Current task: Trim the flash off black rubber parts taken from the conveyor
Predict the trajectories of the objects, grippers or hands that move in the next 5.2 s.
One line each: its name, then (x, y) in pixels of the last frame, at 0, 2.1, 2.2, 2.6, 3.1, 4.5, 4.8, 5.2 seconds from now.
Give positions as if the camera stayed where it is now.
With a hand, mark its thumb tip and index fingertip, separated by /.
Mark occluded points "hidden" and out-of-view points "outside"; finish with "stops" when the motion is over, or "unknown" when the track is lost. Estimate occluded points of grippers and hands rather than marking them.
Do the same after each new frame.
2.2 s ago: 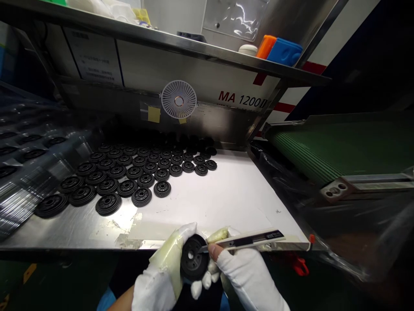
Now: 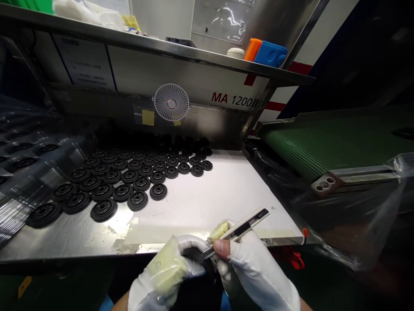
utility knife: (234, 234) (264, 181) (234, 207) (226, 222) (195, 225) (190, 230) (189, 228) (187, 232)
round black rubber part: (404, 132) (307, 183) (322, 261) (209, 271) hidden (179, 264) (178, 266) (179, 260)
left hand: (205, 267)/(208, 249) (214, 193)/(215, 187) unknown
right hand: (214, 237)/(220, 256) (262, 186)/(258, 188) (235, 219)/(230, 220) (229, 223)/(227, 240) (198, 227)/(198, 235) (193, 233)/(191, 242) (190, 233)/(189, 243) (187, 237)/(187, 247)

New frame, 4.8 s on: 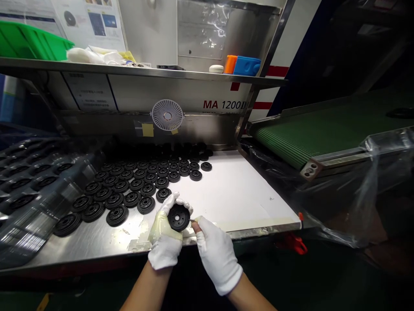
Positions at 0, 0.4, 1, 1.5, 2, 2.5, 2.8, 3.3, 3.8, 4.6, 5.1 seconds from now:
utility knife: (193, 222) (192, 225) (184, 230) (185, 231) (187, 230) (192, 228) (191, 228) (191, 229) (192, 229) (238, 232) hidden
round black rubber part: (179, 218) (178, 218) (181, 216) (182, 216) (181, 217) (182, 217) (184, 218) (183, 218) (184, 218) (185, 221) (209, 242)
left hand: (176, 197)/(175, 197) (175, 198)/(175, 196) (175, 202)/(175, 193) (179, 200)/(178, 192) (181, 201)/(179, 196) (184, 201)/(183, 199) (181, 205)/(182, 196) (182, 204)/(184, 195) (183, 204)/(185, 195) (182, 204)/(192, 206) (204, 214)/(221, 227)
right hand: (194, 226)/(195, 235) (192, 230)/(193, 239) (189, 231)/(189, 240) (191, 232)/(190, 241) (193, 232)/(192, 241) (197, 231)/(195, 238) (196, 231)/(194, 239) (196, 231)/(194, 240) (196, 231)/(194, 240) (235, 235)/(230, 231) unknown

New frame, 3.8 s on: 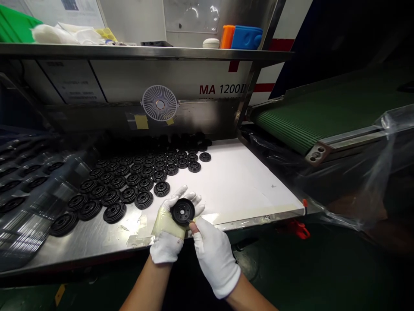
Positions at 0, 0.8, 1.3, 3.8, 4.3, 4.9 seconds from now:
utility knife: (191, 223) (239, 222) hidden outside (409, 71) (237, 189)
round black rubber part: (182, 212) (184, 216) (208, 238) hidden hidden (206, 165)
round black rubber part: (407, 88) (407, 88) (407, 88) (407, 88) outside (235, 212)
left hand: (180, 198)/(182, 188) (179, 198)/(190, 199) (203, 208)/(221, 220) unknown
right hand: (195, 224)/(194, 234) (236, 226)/(230, 222) unknown

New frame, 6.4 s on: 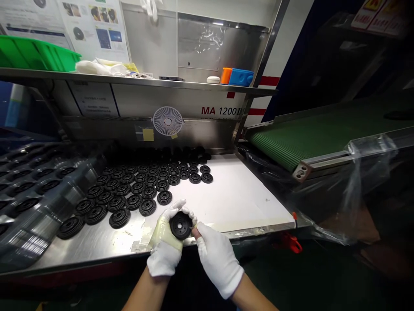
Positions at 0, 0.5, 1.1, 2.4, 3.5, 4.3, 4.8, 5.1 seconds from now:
utility knife: (194, 227) (188, 233) (189, 232) (189, 233) (195, 232) (188, 242) (190, 243) (237, 258)
left hand: (180, 208)/(181, 201) (179, 208)/(181, 199) (176, 210)/(178, 199) (181, 210)/(179, 201) (181, 210)/(185, 203) (183, 208)/(183, 206) (179, 213)/(177, 205) (182, 217)/(179, 203)
right hand: (197, 231)/(197, 239) (192, 233)/(191, 241) (193, 233)/(192, 241) (194, 235)/(192, 244) (198, 236)/(196, 245) (194, 241)/(192, 254) (194, 241)/(196, 256) (224, 233)/(223, 243)

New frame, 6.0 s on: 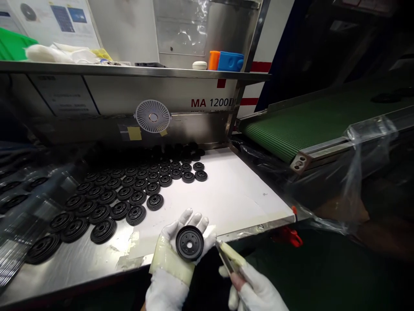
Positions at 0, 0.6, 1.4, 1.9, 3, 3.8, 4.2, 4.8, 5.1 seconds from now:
utility knife: (240, 273) (242, 276) (233, 255) (230, 260) (225, 254) (228, 257) (228, 257) (228, 257) (224, 253)
round black rubber part: (190, 243) (182, 241) (184, 251) (178, 256) stops
left hand: (183, 226)/(184, 211) (177, 220)/(178, 215) (177, 230)/(185, 218) (174, 232)/(179, 226) (178, 236)/(180, 229) (181, 242)/(180, 229) (184, 247)/(178, 230) (186, 249)/(178, 230) (182, 244)/(180, 230)

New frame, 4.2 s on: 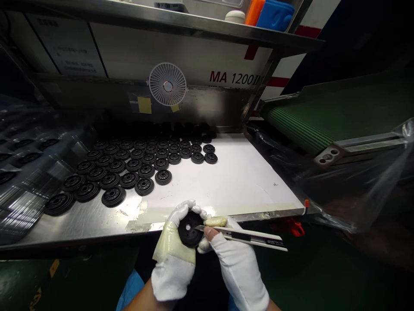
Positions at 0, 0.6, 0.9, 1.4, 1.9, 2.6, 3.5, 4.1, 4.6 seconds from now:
utility knife: (241, 237) (240, 236) (236, 232) (237, 230) (245, 228) (254, 242) (248, 232) (256, 241) (262, 247)
round black rubber part: (191, 229) (191, 229) (190, 230) (191, 230) (193, 230) (197, 232) (206, 247) stops
left hand: (195, 221)/(189, 205) (197, 223)/(189, 205) (194, 218)/(191, 205) (201, 225)/(191, 206) (197, 225)/(195, 214) (205, 235)/(200, 223) (218, 258)/(213, 244) (215, 256)/(212, 241) (218, 263)/(216, 244)
right hand: (206, 226)/(208, 230) (206, 226)/(207, 231) (206, 226)/(205, 243) (207, 225)/(206, 230) (223, 222)/(220, 219) (216, 229)/(219, 231) (229, 238)/(222, 235) (237, 246)/(240, 255) (234, 248)/(236, 252)

